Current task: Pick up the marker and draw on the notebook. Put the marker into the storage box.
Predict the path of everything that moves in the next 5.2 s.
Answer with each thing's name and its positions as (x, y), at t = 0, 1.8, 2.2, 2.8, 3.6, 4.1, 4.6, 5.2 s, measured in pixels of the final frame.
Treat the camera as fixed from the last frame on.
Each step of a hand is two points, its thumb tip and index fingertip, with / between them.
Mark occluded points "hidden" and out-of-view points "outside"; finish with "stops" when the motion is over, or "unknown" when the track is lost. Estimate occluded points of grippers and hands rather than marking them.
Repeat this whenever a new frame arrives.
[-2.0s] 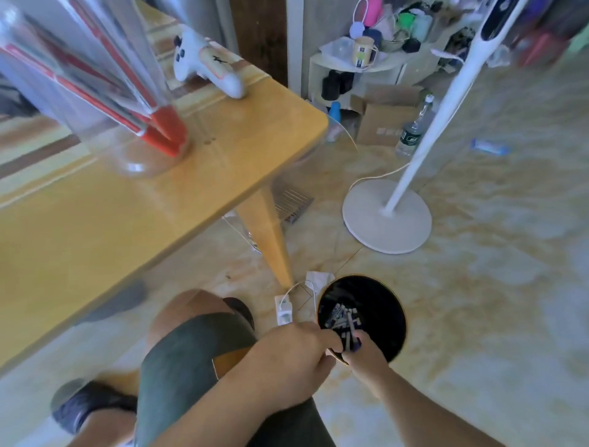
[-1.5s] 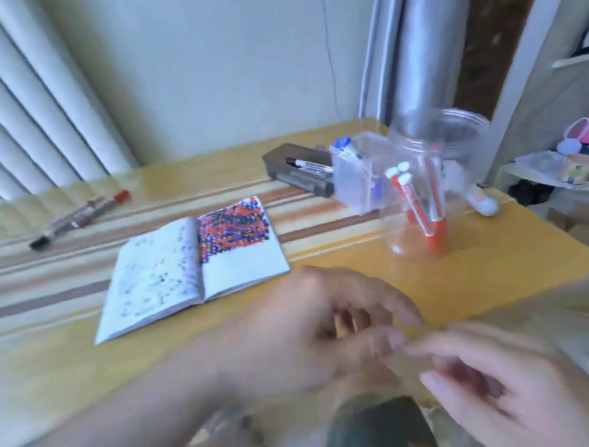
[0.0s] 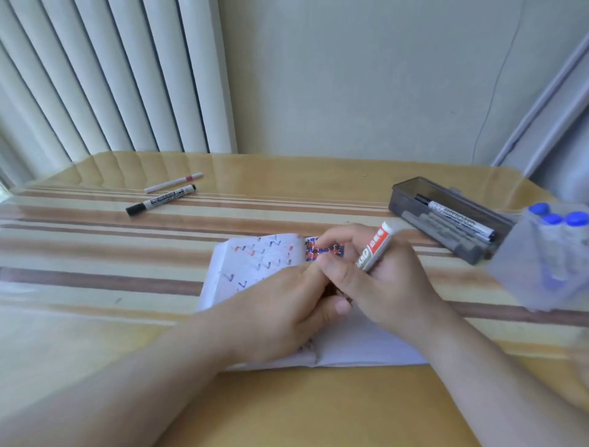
red whiteboard marker: (368, 255) (351, 283) (357, 283) (365, 283) (332, 269) (319, 292) (333, 304) hidden
left hand: (343, 296)/(339, 292) (333, 336)/(325, 285) (333, 336)/(325, 284) (333, 331)/(329, 277) (312, 278)/(313, 265) (345, 334)/(330, 294) (331, 302)/(349, 264) (325, 323)/(330, 316)
right hand: (321, 252)/(318, 246) (344, 293)/(357, 302) unknown

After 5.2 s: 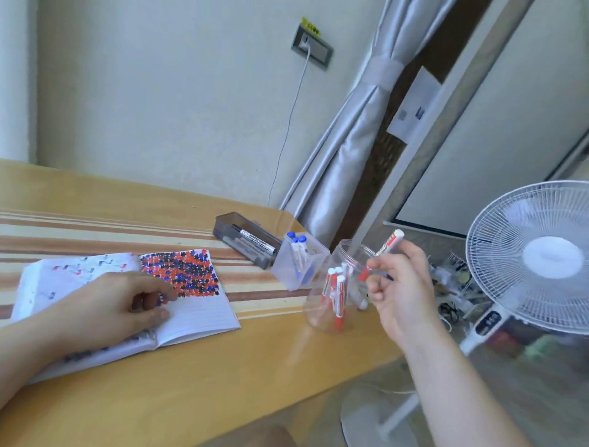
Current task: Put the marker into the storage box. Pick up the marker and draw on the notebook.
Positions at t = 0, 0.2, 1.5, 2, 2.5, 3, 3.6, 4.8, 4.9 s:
red whiteboard marker: (382, 253) (339, 280) hidden hidden hidden hidden hidden hidden hidden
black whiteboard marker: hidden hidden (193, 261) (199, 261) (222, 257) (212, 276) (215, 277) (218, 262) (215, 263)
left hand: (166, 314)/(172, 306) (165, 316)/(172, 308) (160, 267)/(173, 265) (178, 270)/(186, 274) (172, 316)/(166, 287) (172, 317)/(167, 286) (172, 317)/(168, 287) (154, 275)/(155, 266) (156, 279)/(158, 270)
right hand: (380, 263)/(392, 239) (341, 269)/(345, 241) (164, 266)/(157, 249) (172, 254)/(155, 240) (185, 266)/(199, 267) (184, 288)/(200, 287) (189, 287)/(202, 288) (211, 263)/(201, 260) (217, 262)/(199, 261)

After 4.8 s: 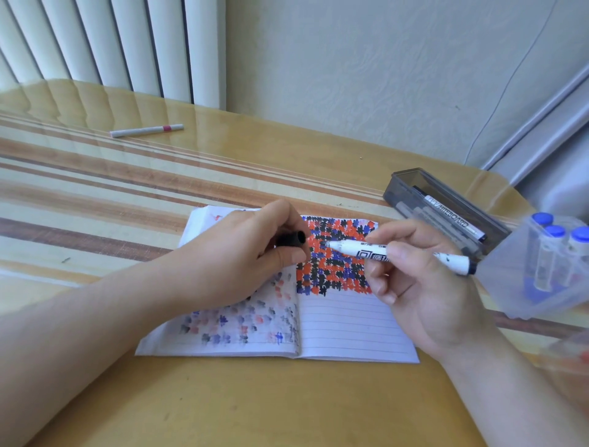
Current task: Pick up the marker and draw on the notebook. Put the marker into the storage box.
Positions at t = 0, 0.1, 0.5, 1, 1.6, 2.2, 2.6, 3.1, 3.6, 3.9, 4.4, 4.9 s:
black whiteboard marker: (401, 255) (394, 254) (361, 255) (329, 275) (441, 153) (449, 215) stops
thin white marker with pink band: (147, 130) (147, 130) (147, 130) (147, 130) (147, 130) (147, 130) (188, 134) (258, 140) (319, 241) (321, 250) (314, 249) (400, 216)
left hand: (302, 251)/(305, 238) (305, 258)/(309, 245) (308, 260)/(314, 250) (355, 318)/(340, 261) (279, 238)/(285, 212) (280, 259)/(283, 231) (188, 143)/(191, 131) (256, 153)/(256, 165) (298, 241)/(295, 214) (308, 248)/(299, 244) (300, 244)/(265, 256) (300, 258)/(302, 243)
right hand: (390, 257)/(373, 247) (402, 258)/(368, 247) (375, 249)/(346, 241) (318, 280)/(335, 266) (457, 164)/(439, 148) (277, 261)/(278, 219) (282, 277)/(280, 240) (297, 256)/(300, 208) (321, 253)/(306, 238) (313, 252)/(316, 261) (307, 245)/(330, 260) (407, 211)/(389, 191)

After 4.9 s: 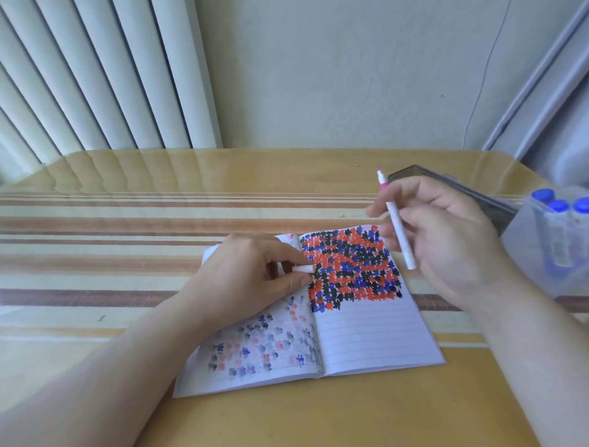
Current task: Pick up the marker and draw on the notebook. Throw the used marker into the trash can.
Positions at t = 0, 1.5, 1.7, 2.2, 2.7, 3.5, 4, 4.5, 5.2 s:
thin white marker with pink band: (397, 221) (395, 291) (394, 292) (393, 287) (389, 289) (356, 276) (362, 299) (356, 298) (364, 292)
left hand: (309, 278)/(309, 264) (324, 307)/(324, 303) (324, 307)/(324, 302) (325, 305)/(324, 302) (325, 304)/(324, 301) (319, 265)/(323, 263) (354, 285)/(341, 280) (356, 319)/(335, 272) (334, 318)/(329, 295)
right hand: (403, 215)/(380, 201) (356, 305)/(368, 304) (358, 309)/(370, 305) (357, 300)/(371, 299) (352, 297)/(353, 295) (348, 279)/(343, 273) (331, 305)/(352, 304) (345, 305)/(343, 301) (377, 296)/(364, 293)

